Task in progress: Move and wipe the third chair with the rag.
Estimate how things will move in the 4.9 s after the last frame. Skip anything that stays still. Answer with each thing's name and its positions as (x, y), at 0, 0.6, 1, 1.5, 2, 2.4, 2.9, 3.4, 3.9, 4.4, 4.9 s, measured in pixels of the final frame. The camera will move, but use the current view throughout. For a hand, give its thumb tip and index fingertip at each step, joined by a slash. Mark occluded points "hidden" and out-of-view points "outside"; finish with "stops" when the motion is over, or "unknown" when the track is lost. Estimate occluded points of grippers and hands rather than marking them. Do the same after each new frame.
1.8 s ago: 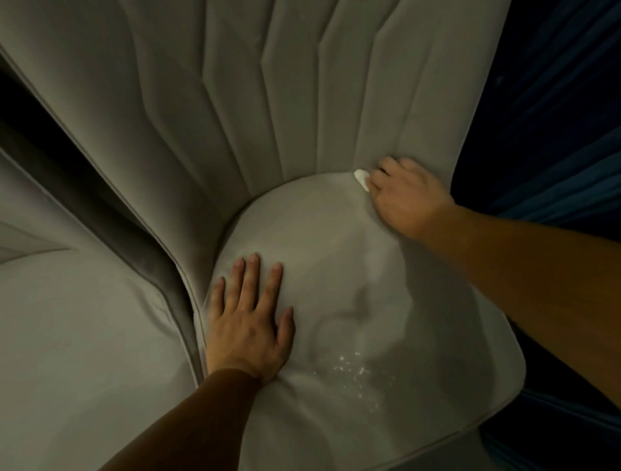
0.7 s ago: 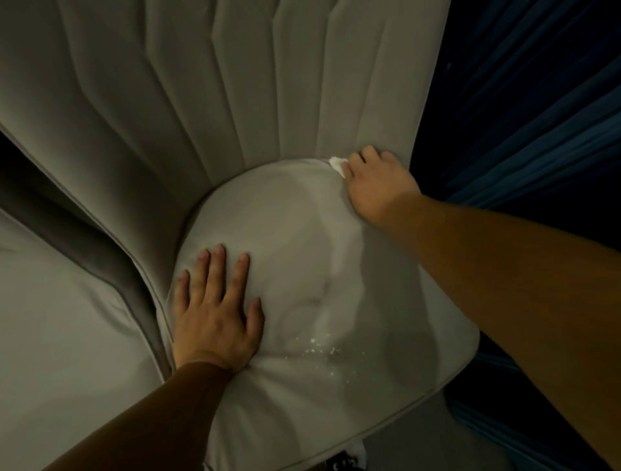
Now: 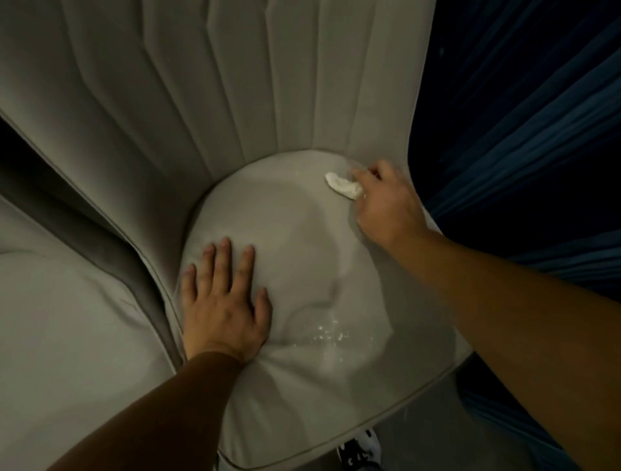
small white rag: (345, 186) (305, 156) (297, 175) (363, 190) (311, 318) (333, 213) (313, 390) (358, 252) (332, 345) (331, 341) (302, 288)
left hand: (261, 289)/(244, 248) (262, 288)/(245, 245) (262, 287)/(243, 245) (260, 288)/(243, 245) (260, 288)/(241, 246) (259, 287)/(240, 246) (259, 287)/(242, 245) (260, 287)/(242, 245) (192, 346)/(189, 292) (153, 387)/(121, 336) (151, 383)/(118, 337)
right hand: (363, 197)/(356, 173) (302, 155)/(303, 151) (316, 192)/(295, 180) (371, 216)/(362, 189) (354, 344)/(313, 327) (340, 232)/(334, 204) (359, 394)/(323, 386) (367, 289)/(356, 264) (355, 358)/(332, 322) (343, 389)/(330, 350) (312, 303)/(306, 273)

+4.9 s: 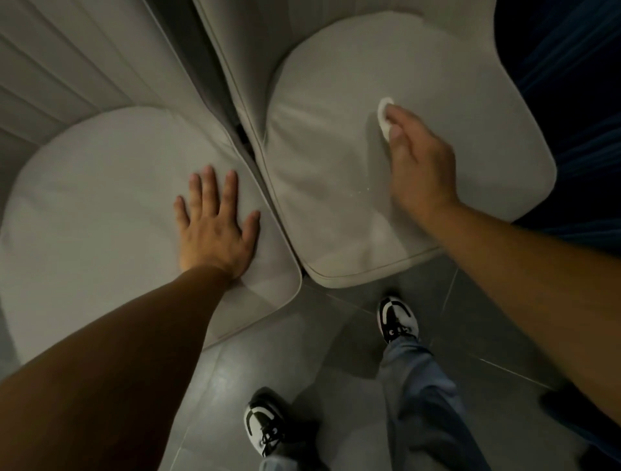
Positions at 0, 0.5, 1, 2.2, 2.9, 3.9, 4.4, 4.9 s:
small white rag: (385, 118) (287, 237) (319, 201) outside outside outside outside hidden
right hand: (395, 126)/(387, 109) (292, 232)/(283, 213) (336, 237)/(320, 207) outside outside outside outside unknown

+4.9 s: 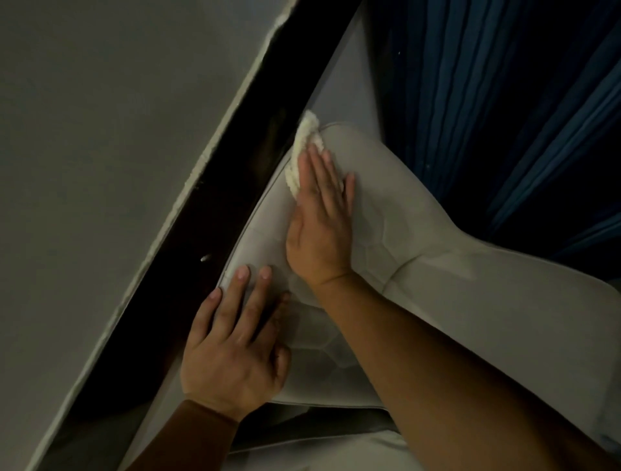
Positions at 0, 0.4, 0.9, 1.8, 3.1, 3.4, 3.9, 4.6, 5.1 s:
small white rag: (304, 153) (397, 185) (395, 234) (396, 248) (341, 249) (373, 297) (324, 205) (281, 218) (402, 183)
right hand: (302, 201)/(307, 152) (391, 218)/(412, 188) (367, 250)/(390, 224) (386, 260)/(402, 244) (328, 269)/(333, 244) (366, 301)/(366, 298) (299, 236)/(305, 204) (277, 261)/(262, 228) (378, 204)/(394, 182)

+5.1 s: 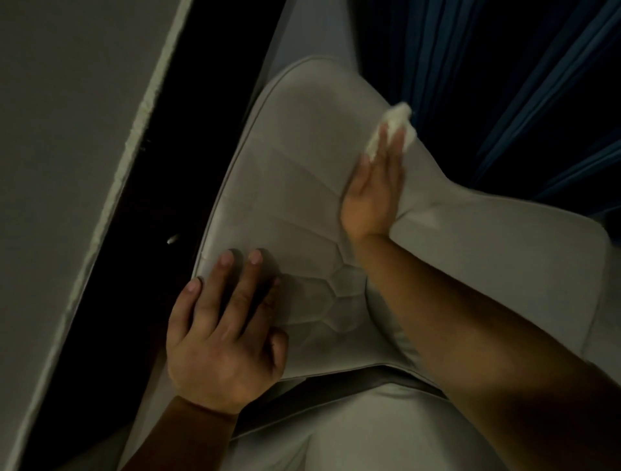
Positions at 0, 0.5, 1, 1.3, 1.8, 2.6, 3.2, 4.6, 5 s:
small white rag: (392, 130) (419, 111) (416, 126) (443, 155) (344, 256) (369, 318) (368, 303) outside outside
left hand: (276, 319)/(276, 277) (274, 317)/(273, 279) (274, 319)/(275, 278) (270, 319)/(270, 277) (273, 312)/(269, 260) (282, 312)/(261, 263) (280, 308)/(263, 266) outside outside
right hand: (367, 157)/(383, 130) (399, 132)/(405, 99) (405, 127)/(401, 121) (453, 152)/(441, 158) (331, 279)/(336, 256) (369, 322)/(361, 321) (366, 306)/(362, 308) outside outside

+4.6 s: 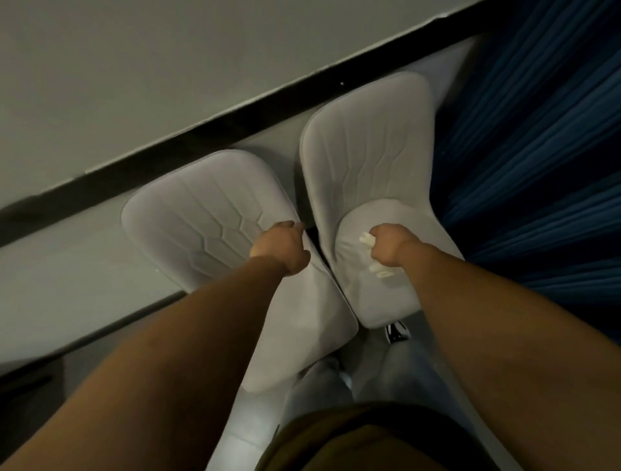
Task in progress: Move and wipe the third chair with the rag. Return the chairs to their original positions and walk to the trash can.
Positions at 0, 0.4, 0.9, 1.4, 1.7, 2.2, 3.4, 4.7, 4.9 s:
small white rag: (375, 253) (395, 240) (449, 261) (368, 389) outside outside outside outside outside
left hand: (305, 251)/(300, 224) (288, 264)/(270, 233) (379, 321)/(343, 288) outside outside outside outside outside outside
right hand: (374, 252)/(370, 239) (399, 240)/(381, 229) (453, 261)/(433, 254) (368, 392)/(359, 387) outside outside outside outside outside

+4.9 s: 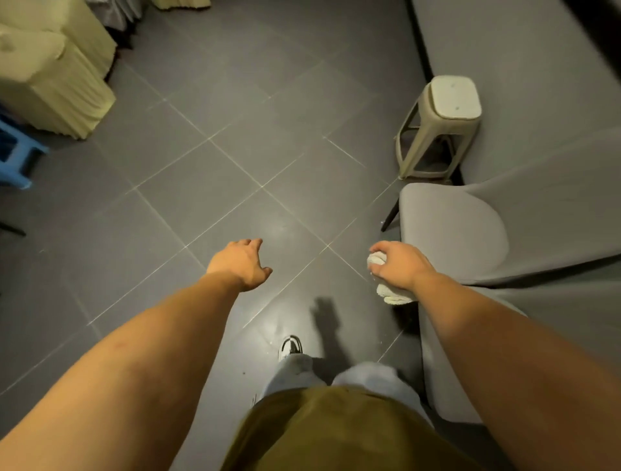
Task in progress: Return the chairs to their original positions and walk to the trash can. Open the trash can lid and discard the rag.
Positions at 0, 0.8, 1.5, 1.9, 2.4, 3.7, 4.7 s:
small white rag: (386, 279) (407, 119) (387, 39) (421, 19) (473, 7) (480, 74) (469, 106)
left hand: (270, 265)/(257, 236) (350, 102)/(343, 83) (326, 21)/(322, 12) outside outside (466, 52)/(483, 51) (471, 73)/(488, 72)
right hand: (372, 266)/(369, 251) (398, 108)/(397, 106) (382, 30)/(382, 33) (418, 10)/(416, 13) outside/(478, 2) (485, 72)/(495, 75) (470, 109)/(484, 112)

